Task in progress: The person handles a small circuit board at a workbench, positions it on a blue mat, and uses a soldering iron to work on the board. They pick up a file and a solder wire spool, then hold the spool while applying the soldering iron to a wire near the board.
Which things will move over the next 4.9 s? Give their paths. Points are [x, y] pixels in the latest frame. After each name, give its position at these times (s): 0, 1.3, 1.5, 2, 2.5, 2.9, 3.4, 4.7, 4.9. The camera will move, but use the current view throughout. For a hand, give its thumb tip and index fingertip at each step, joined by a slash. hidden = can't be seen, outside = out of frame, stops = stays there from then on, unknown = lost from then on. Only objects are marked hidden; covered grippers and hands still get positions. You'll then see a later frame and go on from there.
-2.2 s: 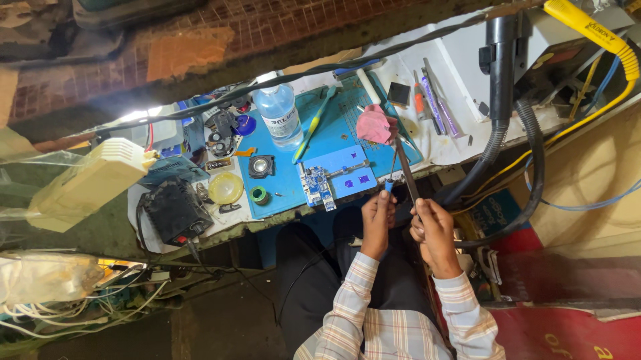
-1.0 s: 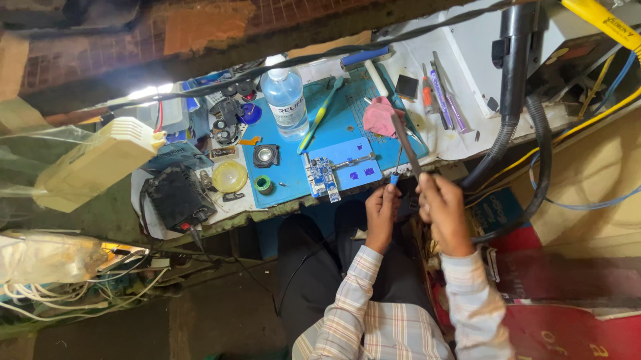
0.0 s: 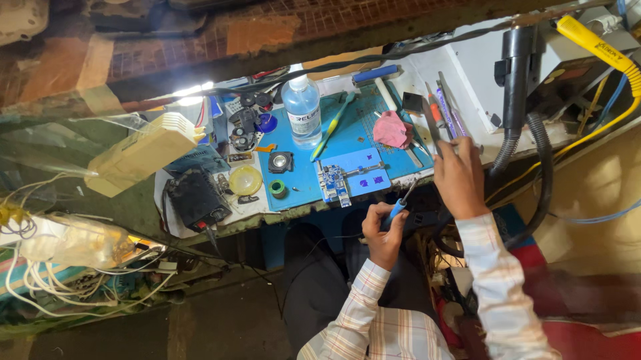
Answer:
blue-handled soldering iron: [399, 207] [419, 231] [419, 230] [408, 246] [404, 259] [401, 256] stops
left hand: [406, 205]/[397, 208] [424, 240]/[416, 238] [420, 251]/[413, 237] [333, 221]/[321, 208] [344, 221]/[335, 211] stops
right hand: [433, 156]/[438, 144] [430, 245]/[418, 227] [440, 245]/[436, 230] [421, 259]/[426, 248] [413, 268]/[415, 259] [410, 266]/[412, 257] stops

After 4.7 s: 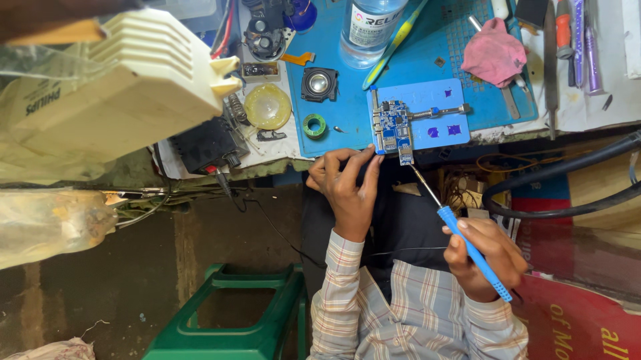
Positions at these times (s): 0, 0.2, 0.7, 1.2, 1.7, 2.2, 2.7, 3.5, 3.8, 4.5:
blue-handled soldering iron: [448, 216] [444, 214] [442, 213] [442, 214] [444, 214] [442, 214] [442, 211] [439, 210] [438, 211] [487, 218]
right hand: [456, 230]/[462, 221] [453, 227]/[459, 220] [450, 227]/[457, 220] [448, 227]/[456, 219] [452, 228]/[458, 219] [449, 227]/[456, 220] [448, 225]/[455, 216] [445, 222]/[452, 214] [444, 224]/[451, 215] [519, 236]/[507, 226]

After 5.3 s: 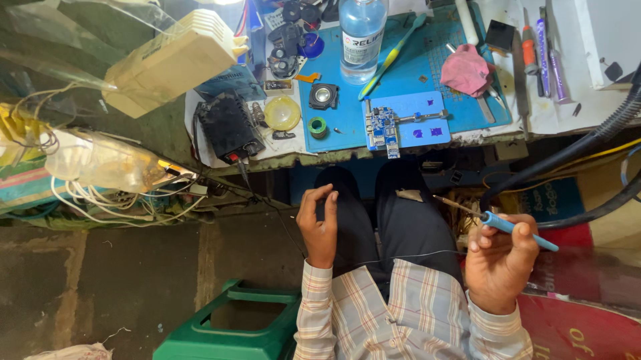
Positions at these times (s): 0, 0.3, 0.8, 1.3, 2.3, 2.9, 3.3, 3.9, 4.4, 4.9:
blue-handled soldering iron: [495, 222] [495, 221] [502, 226] [495, 230] [499, 226] [513, 228] [513, 229] [468, 200] [443, 195] [440, 194]
tiny round component with wire leads: [337, 130] [337, 130] [354, 157] [369, 181] [379, 161] [391, 172] stops
left hand: [334, 194]/[331, 188] [334, 184]/[330, 176] [326, 131]/[328, 132] [368, 184]/[368, 180] [373, 167]/[377, 156] [391, 181]/[387, 171] [394, 181]/[387, 172] stops
right hand: [528, 230]/[506, 230] [531, 233]/[508, 234] [534, 241]/[514, 239] [531, 246]/[514, 243] [534, 239]/[514, 240] [545, 244]/[527, 243] [542, 245]/[526, 244] [487, 216]/[485, 207] [456, 207]/[457, 196] [452, 206]/[452, 194]

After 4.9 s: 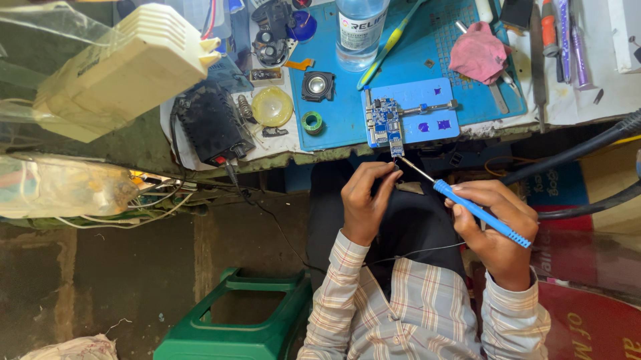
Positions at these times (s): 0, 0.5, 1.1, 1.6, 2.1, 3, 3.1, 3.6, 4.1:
blue-handled soldering iron: [445, 189] [444, 187] [448, 187] [445, 187] [445, 186] [443, 187] [443, 187] [457, 185] [451, 186]
right hand: [458, 201]/[458, 189] [457, 201]/[457, 188] [460, 200]/[460, 188] [458, 200]/[457, 188] [457, 199]/[458, 188] [457, 201]/[457, 189] [457, 200]/[458, 189] [470, 199]/[472, 188] [464, 199]/[467, 188]

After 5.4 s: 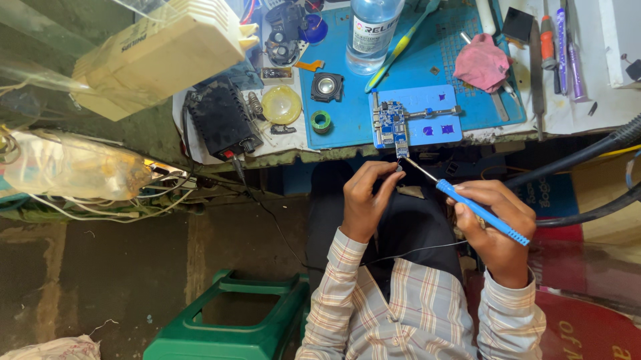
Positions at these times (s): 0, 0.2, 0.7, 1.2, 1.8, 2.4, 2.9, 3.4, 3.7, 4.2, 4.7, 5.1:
blue-handled soldering iron: [448, 188] [446, 189] [445, 189] [446, 189] [448, 189] [450, 189] [450, 190] [450, 190] [446, 191] [450, 190] [465, 196] [470, 214]
right hand: [458, 202]/[459, 190] [458, 203]/[459, 191] [457, 203]/[458, 191] [459, 203]/[459, 192] [458, 203]/[460, 192] [462, 203]/[464, 192] [462, 203]/[464, 191] [461, 203]/[463, 192] [457, 205]/[458, 193] [461, 204]/[464, 192] [477, 211]/[480, 199] [485, 232]/[485, 217]

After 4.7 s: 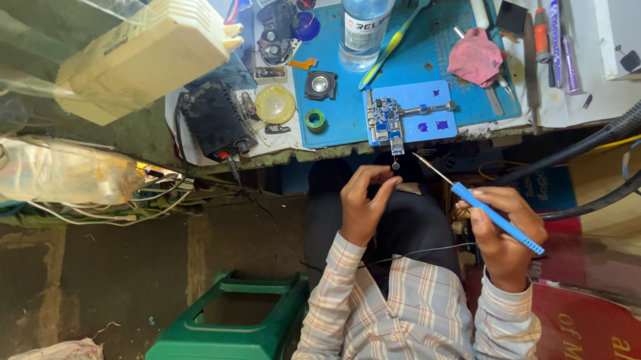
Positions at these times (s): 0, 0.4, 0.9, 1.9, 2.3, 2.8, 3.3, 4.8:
blue-handled soldering iron: [462, 191] [468, 209] [514, 206] [484, 200] [444, 186] [447, 190] [486, 199] [464, 222]
green solder wire spool: [316, 121] [316, 121] [316, 121] [319, 117] [394, 216] [401, 236] [378, 225] [363, 250]
left hand: [396, 181]/[387, 170] [386, 233]/[383, 226] [389, 231]/[378, 234] [315, 129]/[317, 108] [387, 222]/[379, 190] [401, 243]/[389, 209] [383, 229]/[367, 198] [381, 244]/[350, 220]
right hand: [475, 206]/[477, 194] [482, 227]/[483, 211] [544, 221]/[525, 210] [504, 235]/[495, 215] [419, 223]/[437, 211] [429, 234]/[448, 223] [502, 244]/[495, 214] [492, 233]/[485, 227]

